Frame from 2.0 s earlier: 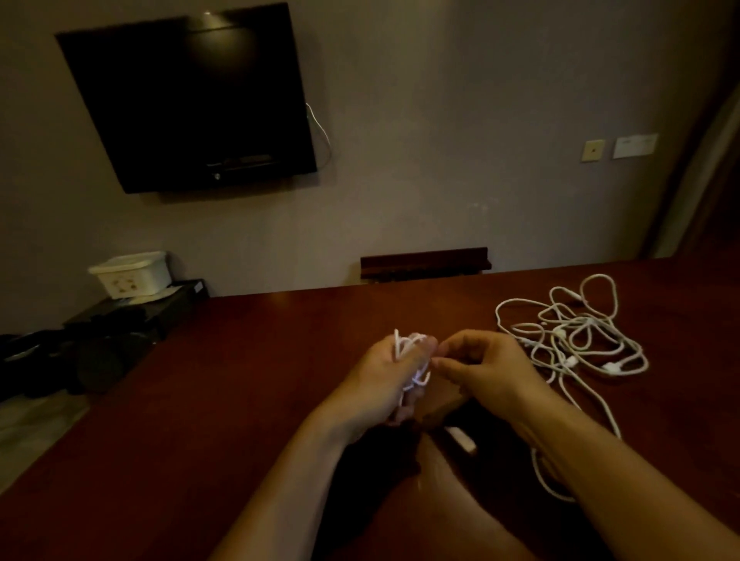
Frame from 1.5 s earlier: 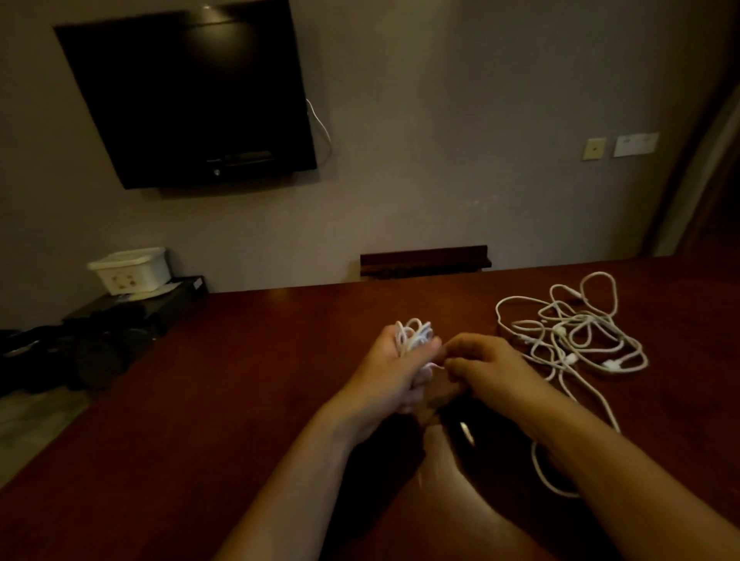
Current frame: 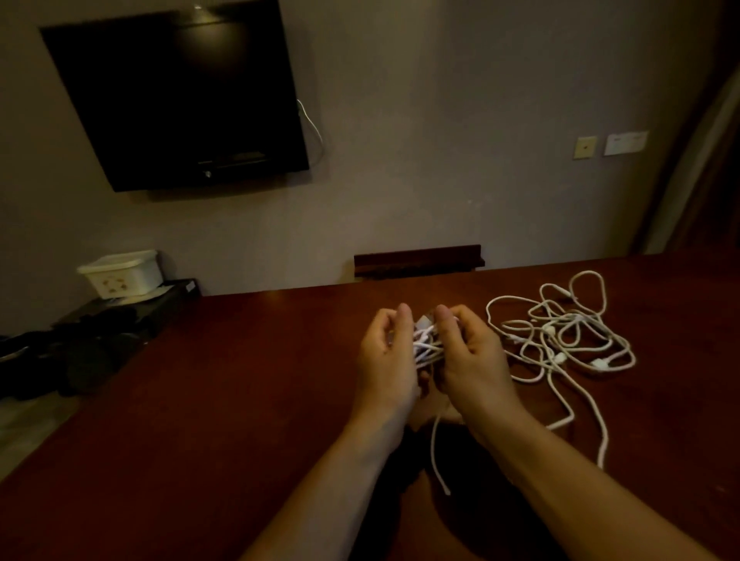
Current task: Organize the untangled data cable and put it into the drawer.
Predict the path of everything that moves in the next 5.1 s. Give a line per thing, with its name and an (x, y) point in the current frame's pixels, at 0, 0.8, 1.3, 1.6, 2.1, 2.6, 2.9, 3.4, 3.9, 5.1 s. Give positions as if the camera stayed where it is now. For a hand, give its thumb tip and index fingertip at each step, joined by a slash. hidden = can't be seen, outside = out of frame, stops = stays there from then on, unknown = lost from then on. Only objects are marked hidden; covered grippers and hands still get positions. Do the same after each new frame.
white bundled USB cable: (425, 342) (421, 337) (391, 320) (390, 331) (426, 375) (428, 360) (376, 322) (405, 338) (419, 361) (413, 315)
left hand: (410, 304)/(423, 328) (411, 297)/(425, 331) (363, 308)/(387, 323) (359, 302)/(371, 341) (421, 342)/(436, 369) (422, 316)/(433, 353) (344, 303)/(356, 326) (392, 314)/(394, 339) (401, 318)/(410, 352) (411, 323)/(419, 318)
right hand: (439, 310)/(424, 329) (437, 313)/(417, 329) (413, 334)/(399, 342) (391, 366)/(380, 360) (414, 343)/(427, 342) (422, 324)/(413, 345) (388, 370)/(382, 382) (412, 332)/(410, 327) (425, 339)/(415, 338) (435, 327)/(427, 313)

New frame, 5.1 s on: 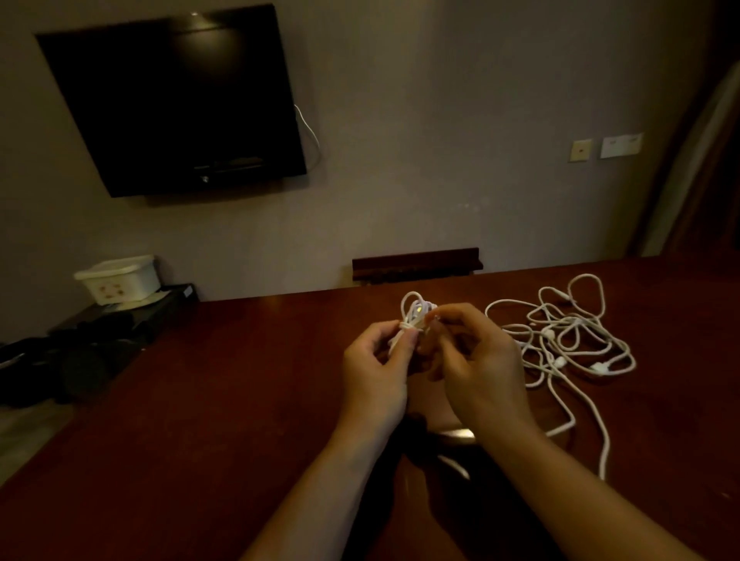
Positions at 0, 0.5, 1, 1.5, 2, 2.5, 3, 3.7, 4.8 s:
white bundled USB cable: (412, 320) (413, 322) (410, 321) (411, 322) (413, 320) (420, 321) (427, 325) (413, 334) (420, 405)
left hand: (410, 329)/(418, 323) (416, 332)/(414, 320) (413, 333)/(409, 323) (409, 334)/(410, 330) (412, 333)/(412, 319) (418, 340)/(420, 313) (425, 341)/(425, 316) (415, 339)/(407, 330) (402, 413)/(401, 380)
right hand: (434, 332)/(426, 318) (432, 336)/(424, 315) (427, 337)/(421, 315) (424, 337)/(417, 320) (422, 344)/(415, 326) (422, 336)/(421, 321) (431, 331)/(433, 325) (417, 338)/(436, 305) (421, 425)/(415, 387)

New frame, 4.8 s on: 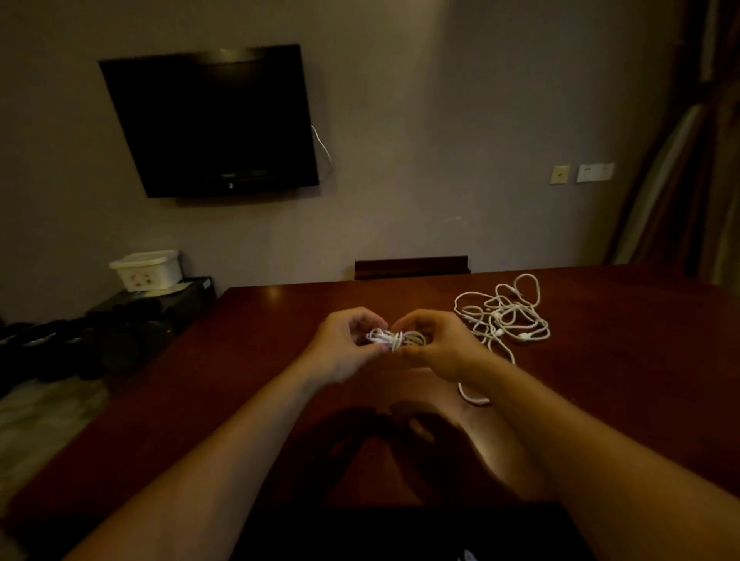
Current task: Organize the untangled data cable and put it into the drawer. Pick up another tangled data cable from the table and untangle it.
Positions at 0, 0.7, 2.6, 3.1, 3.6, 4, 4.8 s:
white bundled USB cable: (395, 339) (352, 480) outside outside outside hidden hidden
white USB data cable: (495, 340) (495, 340) (495, 340) (495, 340) (495, 340) (481, 357) (460, 361)
left hand: (385, 349)/(385, 329) (338, 487)/(336, 441) (260, 514)/(264, 482) (384, 422)/(381, 385) (470, 406)/(478, 372) (496, 419)/(489, 364) (435, 328)/(448, 350)
right hand: (396, 354)/(394, 333) (373, 484)/(364, 444) unknown

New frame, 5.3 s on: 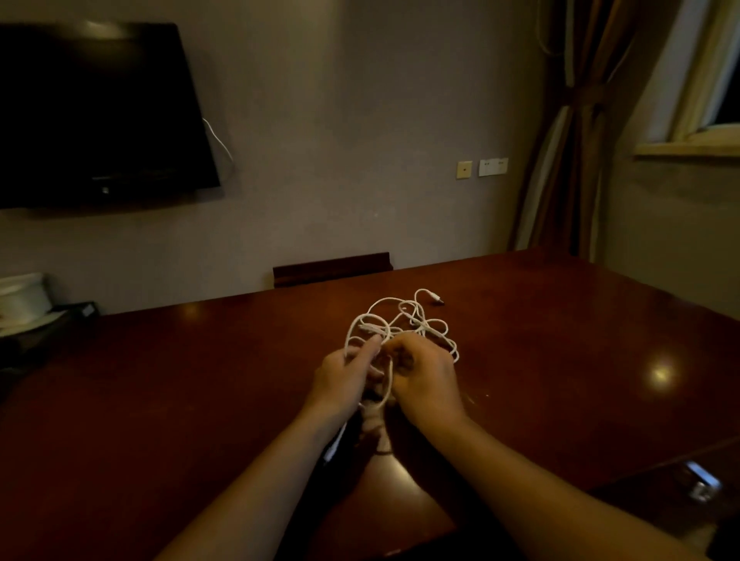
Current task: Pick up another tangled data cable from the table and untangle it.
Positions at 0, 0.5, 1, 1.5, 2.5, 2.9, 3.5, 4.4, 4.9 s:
white USB data cable: (376, 359) (363, 353) (337, 344) (360, 354) (332, 362) (337, 357) (302, 349) (295, 395) (292, 390)
white tangled data cable: (419, 320) (414, 324) (412, 328) (410, 322) (403, 324) (401, 324) (393, 326) (397, 327) (411, 321)
left hand: (376, 334)/(386, 364) (354, 345)/(365, 357) (319, 309)/(331, 320) (364, 371)/(359, 355) (342, 347)/(347, 358) (344, 358)/(364, 346) (294, 351)/(307, 363) (295, 332)/(287, 343) (293, 336)/(294, 344)
right hand: (381, 365)/(381, 356) (386, 363)/(384, 340) (390, 362)/(412, 331) (386, 371)/(388, 336) (347, 383)/(356, 354) (342, 355)/(345, 362) (408, 330)/(390, 353) (349, 369)/(335, 365) (334, 374)/(335, 373)

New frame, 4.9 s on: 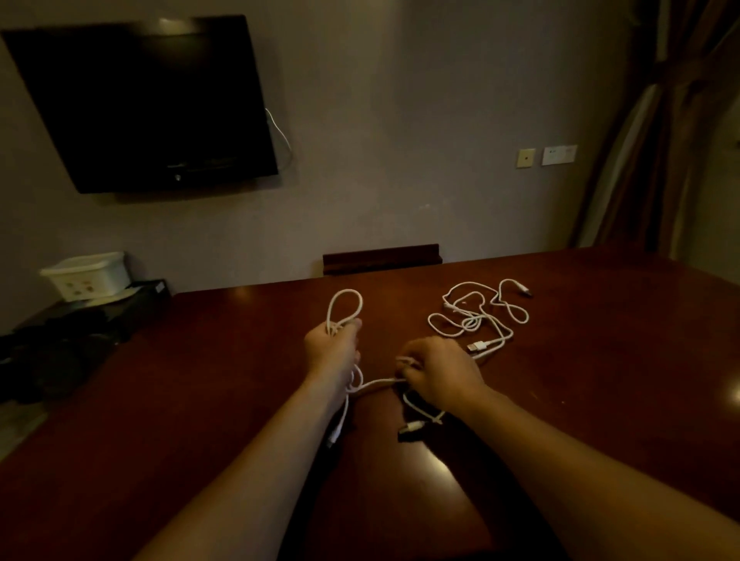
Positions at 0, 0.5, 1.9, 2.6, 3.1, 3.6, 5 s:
white USB data cable: (354, 376) (367, 376) (322, 329) (337, 326) (340, 322) (347, 314) (341, 321)
left hand: (356, 324)/(356, 332) (365, 334)/(370, 342) (309, 298)/(323, 308) (332, 289)/(334, 308) (318, 286)/(313, 273) (330, 292)/(349, 309) (298, 284)/(328, 280)
right hand: (395, 365)/(395, 363) (437, 333)/(427, 319) (332, 371)/(334, 371) (359, 312)/(349, 316) (382, 300)/(380, 291) (358, 311)/(349, 308) (363, 319)/(367, 318)

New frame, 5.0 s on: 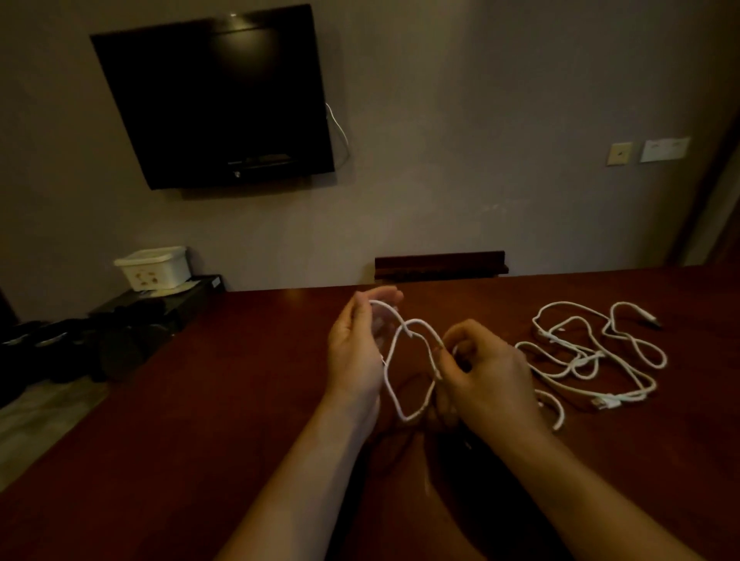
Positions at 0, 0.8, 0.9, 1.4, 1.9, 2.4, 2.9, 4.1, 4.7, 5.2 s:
white USB data cable: (407, 347) (436, 344) (439, 326) (448, 337) (458, 367) (436, 371) (431, 361) (432, 341) (410, 353) (405, 384)
left hand: (355, 296)/(393, 293) (423, 335)/(438, 341) (424, 342)/(428, 323) (442, 373)/(431, 322) (446, 347)/(437, 310) (414, 331)/(438, 335) (391, 315)/(406, 306) (391, 307)/(407, 323) (339, 298)/(377, 312) (364, 297)/(381, 336)
right hand: (436, 346)/(442, 347) (440, 339)/(441, 347) (447, 334)/(440, 332) (432, 345)/(429, 348) (451, 342)/(457, 316) (435, 363)/(418, 337) (441, 364)/(441, 313) (429, 346)/(424, 342) (416, 360)/(416, 364) (410, 389)/(412, 394)

